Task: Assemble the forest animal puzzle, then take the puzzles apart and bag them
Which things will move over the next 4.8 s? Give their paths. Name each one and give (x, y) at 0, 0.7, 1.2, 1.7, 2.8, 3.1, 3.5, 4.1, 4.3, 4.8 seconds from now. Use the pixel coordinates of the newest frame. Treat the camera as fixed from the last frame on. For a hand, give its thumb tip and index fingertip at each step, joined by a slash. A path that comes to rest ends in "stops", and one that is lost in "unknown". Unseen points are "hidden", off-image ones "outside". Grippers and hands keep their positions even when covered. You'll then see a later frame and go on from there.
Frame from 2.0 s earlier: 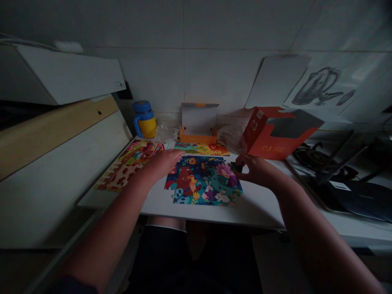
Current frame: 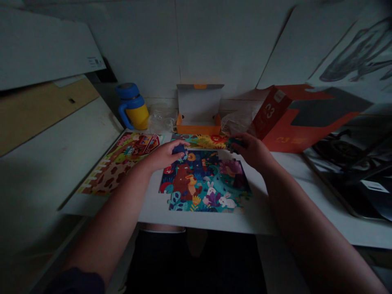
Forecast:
stack of jigsaw pieces: (236, 145) (236, 201) (233, 206) (227, 202) (219, 211) (216, 209) (214, 208) (216, 210) (222, 208) (251, 188)
small bunch of jigsaw pieces: (179, 150) (178, 204) hidden hidden (185, 199) (184, 200) (184, 198) (184, 198) (183, 195) (160, 184)
left hand: (184, 155)/(190, 147) (181, 210)/(187, 199) (178, 209)/(189, 201) (177, 203)/(192, 191) (177, 203)/(188, 196) (178, 202)/(187, 193) (178, 201)/(187, 193) (178, 201)/(187, 193) (176, 200)/(186, 192) (166, 188)/(166, 181)
right hand: (230, 146)/(229, 140) (235, 207)/(231, 199) (239, 213)/(233, 206) (235, 207)/(229, 200) (228, 226)/(216, 215) (224, 227)/(213, 215) (220, 226)/(208, 211) (225, 220)/(213, 208) (230, 215)/(218, 204) (248, 190)/(244, 182)

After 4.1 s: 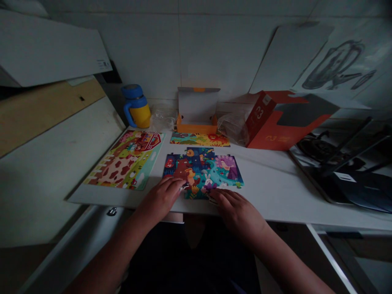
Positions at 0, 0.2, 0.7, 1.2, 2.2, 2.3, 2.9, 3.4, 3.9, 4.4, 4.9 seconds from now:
stack of jigsaw pieces: (213, 197) (218, 194) (242, 177) (240, 178) (195, 177) (193, 176) (197, 177) stops
small bunch of jigsaw pieces: (184, 187) (183, 184) (163, 174) (178, 178) hidden hidden hidden hidden hidden hidden hidden
left hand: (178, 190)/(187, 182) (177, 189)/(186, 181) (168, 178)/(168, 172) (175, 182)/(183, 176) (191, 178)/(196, 169) (192, 177)/(194, 168) (194, 184)/(197, 168) (192, 186)/(200, 169) (194, 187)/(198, 167) (193, 185)/(198, 171) (193, 186)/(198, 170)
right hand: (220, 204)/(210, 195) (225, 200)/(214, 191) (240, 179)/(237, 173) (237, 179)/(234, 172) (198, 189)/(193, 172) (196, 188)/(190, 172) (203, 181)/(198, 170) (204, 183)/(198, 171) (203, 183)/(197, 172) (206, 185)/(197, 173) (206, 183)/(200, 174)

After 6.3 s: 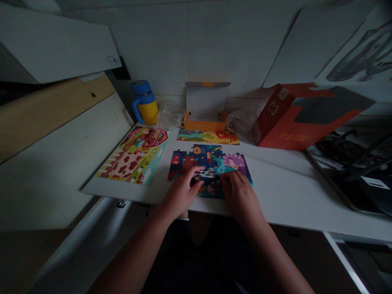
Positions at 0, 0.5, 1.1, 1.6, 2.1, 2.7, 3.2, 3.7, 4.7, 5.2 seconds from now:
right hand: (223, 179)/(221, 180) (224, 179)/(221, 176) (231, 175)/(231, 165) (228, 181)/(228, 175) (220, 184)/(214, 177) (212, 182)/(208, 166) (218, 181)/(206, 170) (230, 175)/(229, 174) (230, 173)/(229, 171) (216, 177)/(212, 174)

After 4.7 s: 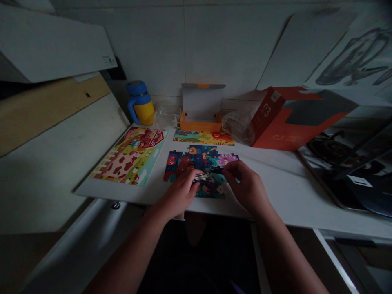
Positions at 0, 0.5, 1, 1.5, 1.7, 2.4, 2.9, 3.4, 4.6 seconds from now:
stack of jigsaw pieces: (204, 176) (202, 176) (201, 175) (203, 173) (202, 174) (205, 178) (203, 177) (205, 177) (253, 162)
left hand: (198, 184)/(203, 175) (195, 184)/(202, 167) (195, 185)/(204, 167) (197, 184)/(203, 162) (196, 184)/(205, 164) (197, 185)/(207, 172) (198, 185)/(204, 173) (198, 183)/(202, 173) (201, 184)/(205, 182)
right hand: (224, 173)/(224, 171) (211, 177)/(207, 174) (208, 182)/(201, 169) (208, 184)/(201, 164) (208, 183)/(202, 166) (213, 185)/(210, 181) (211, 184)/(206, 176) (209, 183)/(206, 174) (255, 163)/(256, 161)

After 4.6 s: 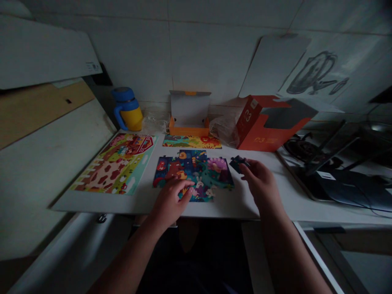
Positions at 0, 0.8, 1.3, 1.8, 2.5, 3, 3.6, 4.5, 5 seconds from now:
stack of jigsaw pieces: (238, 164) (256, 167) (254, 168) hidden hidden hidden hidden (250, 167) (250, 167)
left hand: (191, 188)/(195, 186) (192, 189)/(196, 187) (192, 190)/(196, 186) (181, 181)/(187, 179) (158, 150)/(155, 155) (164, 160)/(157, 157) (167, 164)/(162, 157) stops
right hand: (240, 164)/(241, 163) (254, 166)/(255, 165) (253, 166)/(255, 166) (238, 161)/(237, 162) (225, 152)/(224, 153) (221, 164)/(224, 163) (218, 165)/(224, 158) stops

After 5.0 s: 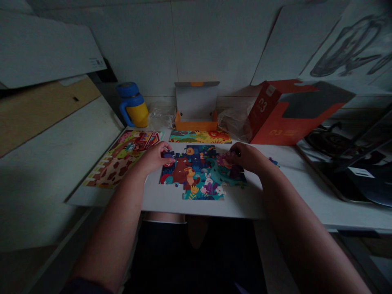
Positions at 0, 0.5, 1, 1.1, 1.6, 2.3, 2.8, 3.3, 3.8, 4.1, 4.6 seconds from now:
dark blue jigsaw pieces: (168, 154) (167, 155) (168, 155) (168, 155) (167, 155) (163, 174) (161, 175) (165, 172) (167, 168) stops
purple jigsaw pieces: (235, 154) (236, 155) (237, 166) (237, 167) (234, 171) (239, 174) (237, 175) (237, 175) (236, 173) (235, 171) (234, 170)
left hand: (174, 160)/(171, 152) (174, 160)/(172, 155) (175, 161)/(171, 156) (174, 161)/(171, 156) (174, 160)/(171, 157) (171, 184)/(172, 168) (165, 184)/(168, 173) (164, 183)/(166, 181) (157, 178)/(171, 171) stops
right hand: (230, 158)/(231, 153) (228, 160)/(232, 158) (237, 164)/(236, 162) (238, 165)/(236, 163) (236, 167)/(236, 168) (238, 180)/(241, 171) (243, 186)/(236, 179) (244, 187)/(237, 181) (243, 186)/(233, 179) (240, 180)/(234, 176) (242, 174)/(236, 174)

